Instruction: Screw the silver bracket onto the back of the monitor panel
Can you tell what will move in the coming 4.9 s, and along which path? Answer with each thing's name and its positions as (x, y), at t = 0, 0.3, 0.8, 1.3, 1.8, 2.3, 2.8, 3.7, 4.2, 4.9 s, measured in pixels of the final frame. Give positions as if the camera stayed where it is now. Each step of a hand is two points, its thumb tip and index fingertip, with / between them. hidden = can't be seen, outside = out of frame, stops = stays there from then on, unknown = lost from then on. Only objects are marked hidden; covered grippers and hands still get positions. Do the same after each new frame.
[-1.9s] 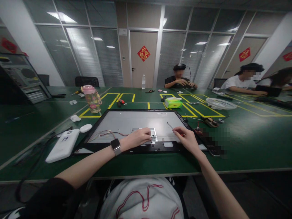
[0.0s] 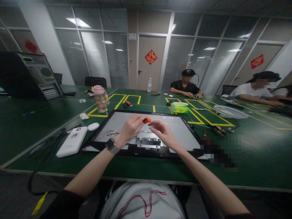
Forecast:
orange and black screwdriver: (146, 121) (129, 111) (129, 111) (135, 115) (151, 124) (153, 125) (148, 123) (145, 121) stops
left hand: (145, 123)/(147, 118) (127, 107)/(123, 106) (129, 108)/(126, 107) (136, 111)/(129, 105) (153, 124)/(150, 116) (155, 127)/(152, 117) (149, 121)/(145, 112) (146, 119)/(142, 110) stops
right hand: (151, 130)/(149, 125) (149, 142)/(142, 144) (150, 143)/(141, 144) (159, 133)/(152, 130) (160, 139)/(154, 132) (159, 139)/(154, 133) (156, 144)/(154, 145) (159, 140)/(155, 140) (162, 144)/(160, 143) (162, 140)/(162, 137)

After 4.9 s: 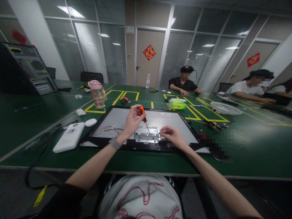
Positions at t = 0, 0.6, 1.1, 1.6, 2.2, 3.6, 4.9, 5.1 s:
orange and black screwdriver: (144, 117) (144, 117) (144, 118) (144, 118) (144, 118) (148, 120) (157, 119) (156, 120)
left hand: (146, 115)/(141, 107) (145, 115)/(141, 107) (146, 115)/(141, 107) (146, 116)/(141, 107) (146, 116)/(142, 108) (149, 119)/(145, 110) (161, 120)/(159, 113) (160, 114)/(159, 114)
right hand: (160, 135)/(160, 132) (158, 135)/(157, 133) (156, 138)/(152, 139) (155, 139)/(152, 140) (159, 140)/(154, 140) (155, 139)/(154, 140) (154, 139)/(152, 127) (153, 140)/(152, 130)

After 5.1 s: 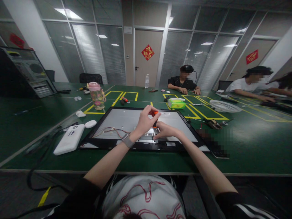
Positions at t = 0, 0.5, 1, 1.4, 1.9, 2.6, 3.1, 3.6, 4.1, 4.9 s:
left hand: (159, 114)/(158, 113) (154, 111)/(157, 113) stops

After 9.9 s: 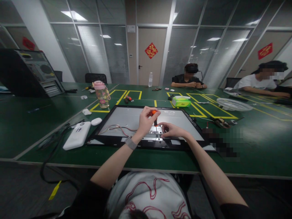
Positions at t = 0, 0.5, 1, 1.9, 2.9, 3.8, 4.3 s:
left hand: (159, 112)/(159, 113) (158, 111)/(161, 110) (157, 110)/(160, 108) (161, 113)/(161, 112) (155, 110)/(160, 109) (159, 112)/(160, 111) (155, 108)/(158, 107)

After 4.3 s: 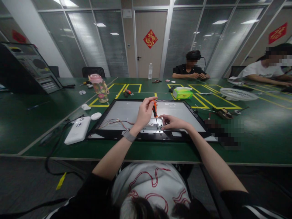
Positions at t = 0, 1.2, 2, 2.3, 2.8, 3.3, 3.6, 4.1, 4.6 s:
left hand: (155, 100)/(158, 99) (156, 101)/(160, 99) (155, 102)/(159, 99) (154, 101)/(160, 100) (159, 104)/(160, 103) (160, 104)/(160, 103) (154, 101)/(158, 100) (154, 101)/(160, 99) (155, 103)/(161, 99)

